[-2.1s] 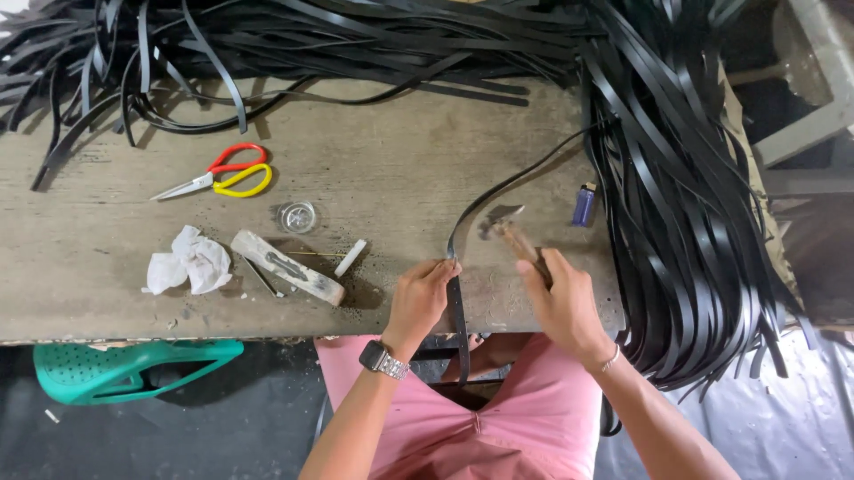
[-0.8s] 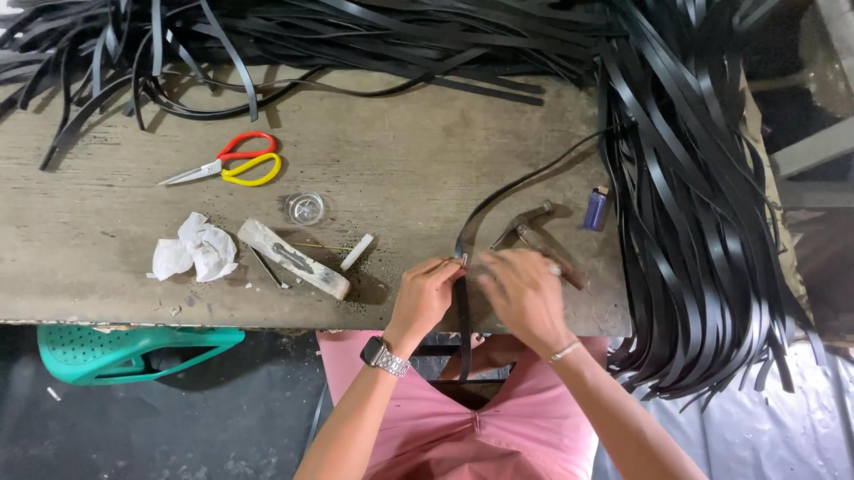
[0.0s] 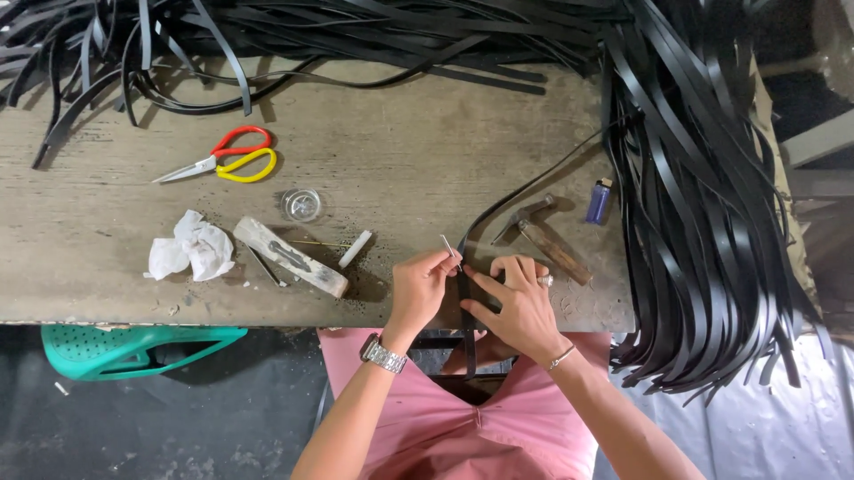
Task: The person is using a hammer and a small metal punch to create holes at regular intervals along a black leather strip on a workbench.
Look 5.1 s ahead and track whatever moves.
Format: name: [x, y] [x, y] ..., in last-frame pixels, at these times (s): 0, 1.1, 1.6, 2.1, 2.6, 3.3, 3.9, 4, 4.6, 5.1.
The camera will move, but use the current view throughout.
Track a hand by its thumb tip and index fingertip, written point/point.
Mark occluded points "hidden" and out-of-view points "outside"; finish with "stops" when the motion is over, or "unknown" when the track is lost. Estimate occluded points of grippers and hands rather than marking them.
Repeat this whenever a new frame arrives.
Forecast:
wooden-handled hammer: [540, 239] [540, 239] [534, 240] [543, 264] [540, 246] [549, 250] stops
thin metal punch: [451, 252] [468, 261] [464, 260] [466, 262] [463, 259] [417, 249] [460, 315] [444, 314] [449, 320] [429, 306]
black leather strip: [484, 215] [486, 214] [487, 212] [485, 216] [482, 218] [485, 212] [491, 227] [496, 222] [454, 204] [442, 197]
left hand: [455, 256]/[461, 260] [453, 270]/[465, 271] [457, 267]/[463, 265] [460, 269]/[466, 269] [462, 269]/[464, 268] [417, 248]/[431, 257] [463, 326]/[452, 338] [448, 317]/[453, 328] [459, 326]/[469, 335] [427, 306]/[443, 310]
right hand: [465, 303]/[477, 281] [480, 291]/[481, 268] [535, 254]/[547, 270] [540, 295]/[549, 282] [547, 266]/[557, 244] [461, 292]/[468, 263] [468, 261]/[480, 257] [472, 257]/[477, 268] [451, 262]/[451, 282] [446, 341]/[456, 281]

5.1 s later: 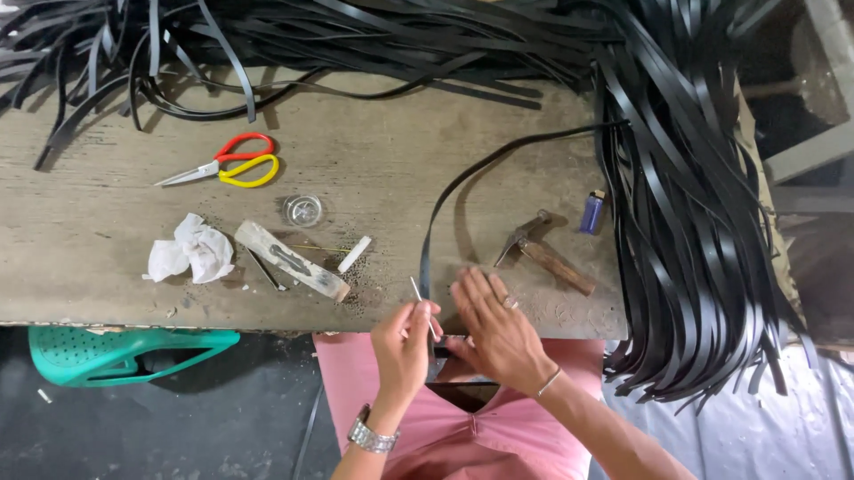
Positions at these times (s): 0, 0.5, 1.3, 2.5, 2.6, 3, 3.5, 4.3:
wooden-handled hammer: [544, 256] [544, 256] [544, 256] [544, 256] [544, 256] [544, 256] [539, 251] [494, 269]
thin metal punch: [426, 308] [439, 303] [433, 274] [442, 259] [442, 258] [447, 261] [455, 264] [460, 266]
black leather strip: [440, 201] [451, 198] [458, 200] stops
left hand: [425, 307]/[439, 312] [445, 315]/[443, 344] [439, 273]/[443, 278] [446, 257]/[448, 258] [446, 257]/[449, 258] [455, 266]/[454, 266] [458, 272]/[455, 272] [456, 274]/[453, 278]
right hand: [442, 343]/[453, 285] [472, 319]/[461, 291] [452, 310]/[455, 267] [452, 308]/[460, 274] [451, 308]/[461, 276] [451, 308]/[456, 269] [537, 266]/[557, 259] [487, 303]/[508, 300]

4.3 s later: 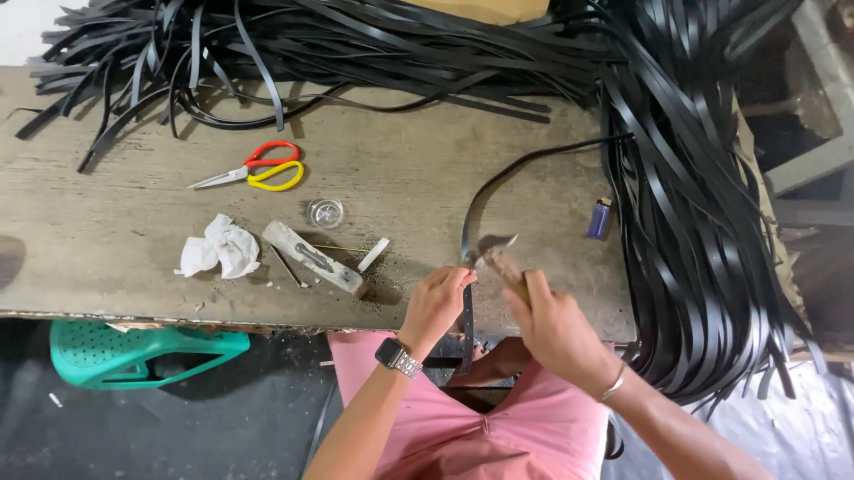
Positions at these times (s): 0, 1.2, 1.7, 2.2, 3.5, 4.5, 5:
wooden-handled hammer: [507, 271] [552, 258] stops
thin metal punch: [474, 269] [439, 254] [437, 263] hidden [437, 273] stops
black leather strip: [475, 200] [478, 198] [489, 197] [506, 213] hidden hidden hidden
black leather strip: hidden hidden hidden hidden hidden [714, 312] [574, 217]
left hand: [470, 276]/[467, 280] [446, 264]/[441, 263] [440, 267]/[434, 261] [524, 277]/[497, 272] [585, 259]/[600, 247] [669, 362]/[685, 354] [521, 351]/[523, 347]
right hand: [501, 302]/[522, 299] [463, 300]/[475, 268] [493, 281]/[483, 273] [555, 305]/[543, 307] [624, 234]/[620, 226] [710, 325]/[699, 337] [578, 174]/[574, 189]

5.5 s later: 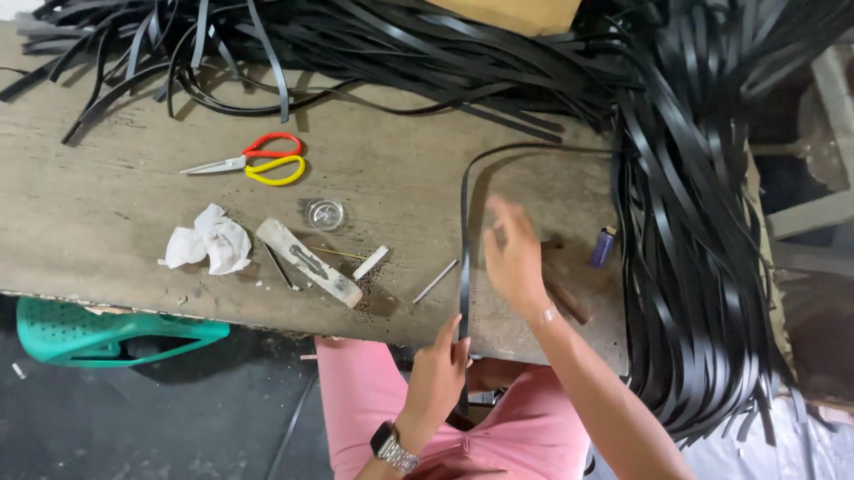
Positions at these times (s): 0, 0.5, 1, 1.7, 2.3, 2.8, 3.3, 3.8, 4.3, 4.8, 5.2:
wooden-handled hammer: [550, 288] [550, 288] [550, 288] [550, 288] [550, 288] [550, 288] [550, 288] [551, 282] [561, 322] [551, 275] [557, 276]
thin metal punch: [435, 281] [437, 278] [453, 270] [460, 280] [467, 280] [471, 281] [476, 285] [481, 299] [479, 299] [480, 295] [467, 278]
left hand: [468, 344]/[458, 316] [438, 290]/[426, 286] [463, 283]/[451, 284] [467, 289]/[474, 277] [467, 279]/[479, 273] [475, 282]/[484, 279] [481, 292]/[486, 295] [480, 303]/[482, 306] [475, 304]/[479, 309] [482, 301]/[482, 306] [472, 283]/[478, 290]
right hand: [491, 232]/[488, 201] [466, 327]/[475, 290] [461, 333]/[476, 280] [463, 334]/[479, 280] [465, 331]/[480, 284] [464, 332]/[478, 284] [469, 325]/[482, 288] [547, 301]/[556, 314] [542, 333]/[563, 329] [554, 292]/[557, 271] [471, 318]/[480, 296]

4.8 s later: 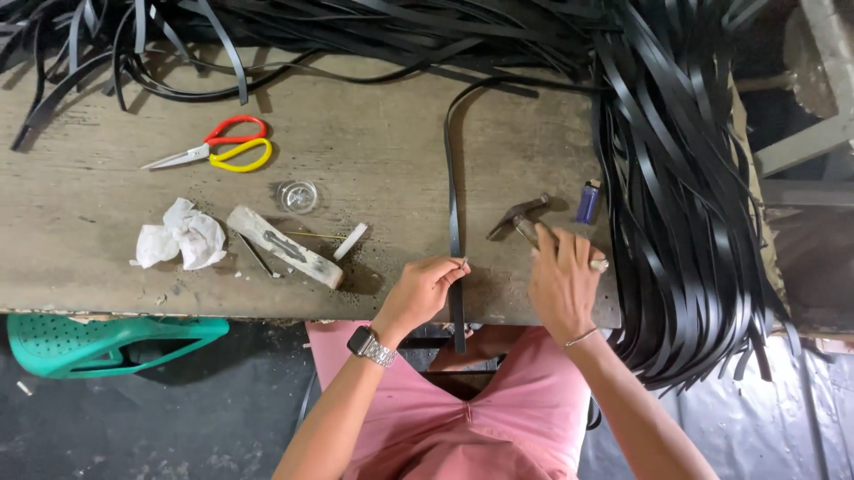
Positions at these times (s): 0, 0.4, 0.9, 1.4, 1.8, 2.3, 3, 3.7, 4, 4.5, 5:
wooden-handled hammer: [534, 235] [540, 236] [540, 236] [540, 236] [532, 238] [537, 262] [547, 238] [547, 238] [547, 238] [541, 238] [504, 253]
thin metal punch: [463, 263] [448, 247] [447, 246] [454, 248] [461, 258] [462, 257] [459, 250] [445, 244] [448, 244] [458, 247] [461, 249]
left hand: [464, 269]/[465, 274] [454, 252]/[460, 258] [451, 246]/[460, 251] [459, 257]/[463, 262] [458, 262]/[464, 265] [458, 262]/[464, 264] [459, 258]/[462, 264] [448, 243]/[458, 251] [448, 244]/[459, 253] [456, 255]/[462, 263] [458, 257]/[463, 263]
right hand: [538, 252]/[540, 230] [457, 287]/[464, 264] [456, 291]/[466, 268] [482, 265]/[485, 241] [525, 253]/[536, 264] [513, 279]/[528, 274] [463, 280]/[467, 258] [459, 292]/[465, 266] [461, 292]/[466, 267] [538, 250]/[555, 237] [498, 272]/[515, 264]

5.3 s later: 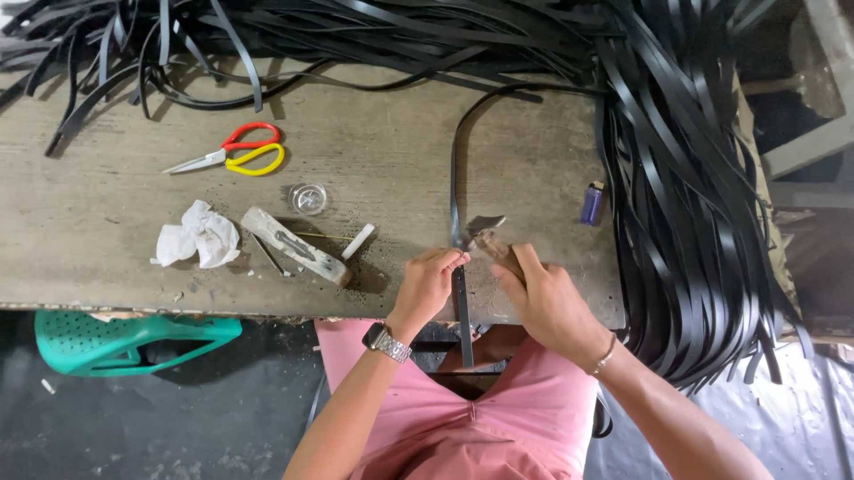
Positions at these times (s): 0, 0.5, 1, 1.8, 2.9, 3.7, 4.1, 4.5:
wooden-handled hammer: [502, 253] [546, 227] [552, 233] [552, 233] [494, 248] [552, 224] stops
thin metal punch: [466, 255] [462, 248] [441, 237] [452, 242] [464, 250] [441, 235] [447, 241] [451, 245]
left hand: [462, 260]/[465, 264] [463, 256]/[465, 261] [442, 239]/[453, 240] [454, 249]/[463, 253] [454, 257]/[464, 261] [446, 240]/[457, 249] [446, 242]/[458, 251] [453, 246]/[462, 257]
right hand: [496, 273]/[516, 274] [523, 253]/[518, 231] [459, 286]/[464, 262] [493, 268]/[485, 249] [482, 275]/[507, 279] [461, 274]/[466, 256] [457, 290]/[469, 266] [458, 290]/[470, 268]

